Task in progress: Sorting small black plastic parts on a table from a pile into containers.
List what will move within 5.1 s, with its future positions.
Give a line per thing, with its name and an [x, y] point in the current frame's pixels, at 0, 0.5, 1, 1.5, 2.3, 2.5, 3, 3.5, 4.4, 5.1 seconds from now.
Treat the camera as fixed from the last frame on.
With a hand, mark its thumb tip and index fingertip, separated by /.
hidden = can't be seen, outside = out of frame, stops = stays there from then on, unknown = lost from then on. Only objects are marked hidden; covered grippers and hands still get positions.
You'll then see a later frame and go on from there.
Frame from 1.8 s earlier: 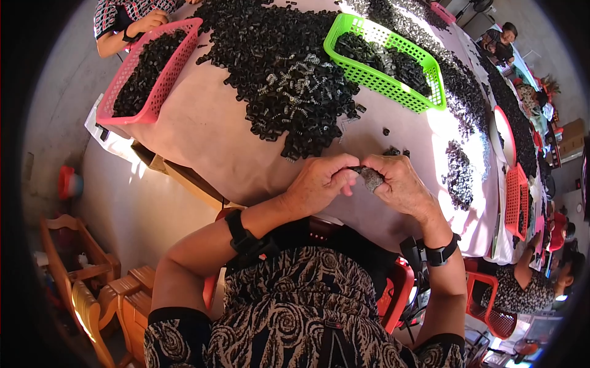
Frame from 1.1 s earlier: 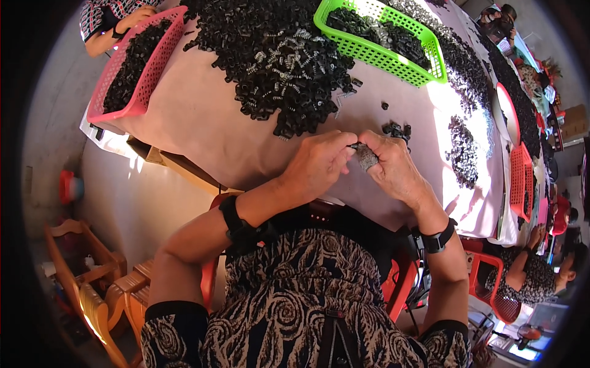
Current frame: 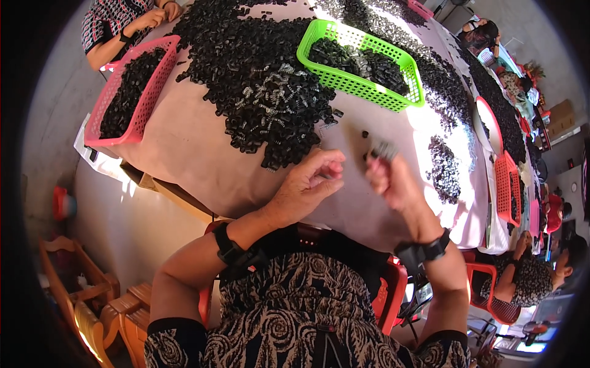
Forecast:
left hand: [338, 185]/[344, 164] [337, 186]/[345, 176] [336, 188]/[342, 177] [335, 188]/[342, 178] [334, 187]/[342, 178] [334, 187]/[342, 178] [334, 187]/[343, 179] [334, 185]/[342, 178] [331, 173]/[338, 159] [332, 172]/[337, 164]
right hand: [375, 143]/[375, 158] [426, 118]/[428, 128] [438, 172]/[439, 172] [397, 141]/[400, 133] [381, 138]/[377, 129] [379, 139]/[370, 128] [385, 154]/[378, 146] [376, 159]/[372, 151] [331, 181]/[338, 161] [331, 185]/[337, 163]

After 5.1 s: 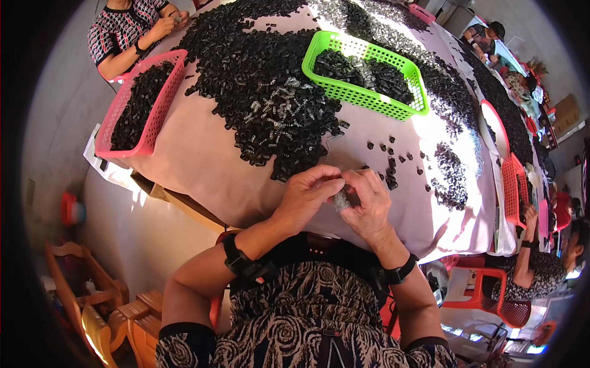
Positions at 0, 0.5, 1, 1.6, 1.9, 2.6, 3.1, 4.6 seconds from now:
small black plastic part: [338, 181] [337, 183] [331, 176] [332, 177] [331, 173] [331, 171] [334, 173] [337, 177]
right hand: [339, 196]/[344, 174] [340, 195]/[342, 178] [358, 178]/[354, 164] [350, 148]/[336, 134] [360, 158]/[351, 147] [359, 161]/[353, 151] [350, 175]/[342, 163] [354, 191]/[345, 172]

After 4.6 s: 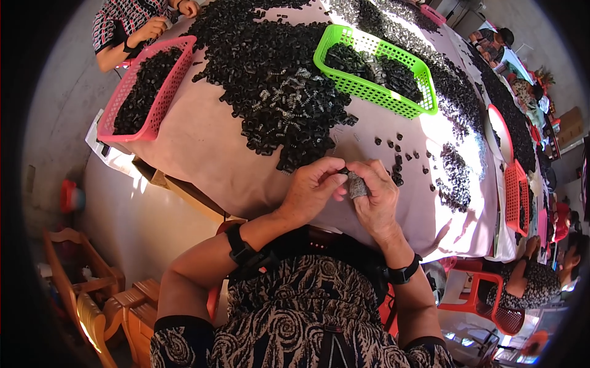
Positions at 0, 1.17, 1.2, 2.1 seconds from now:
small black plastic cap: [378, 141] hidden hidden [356, 173]
right hand: [360, 186]/[352, 166] [389, 146]/[380, 135] [389, 147]/[380, 136] [368, 182]/[362, 169]

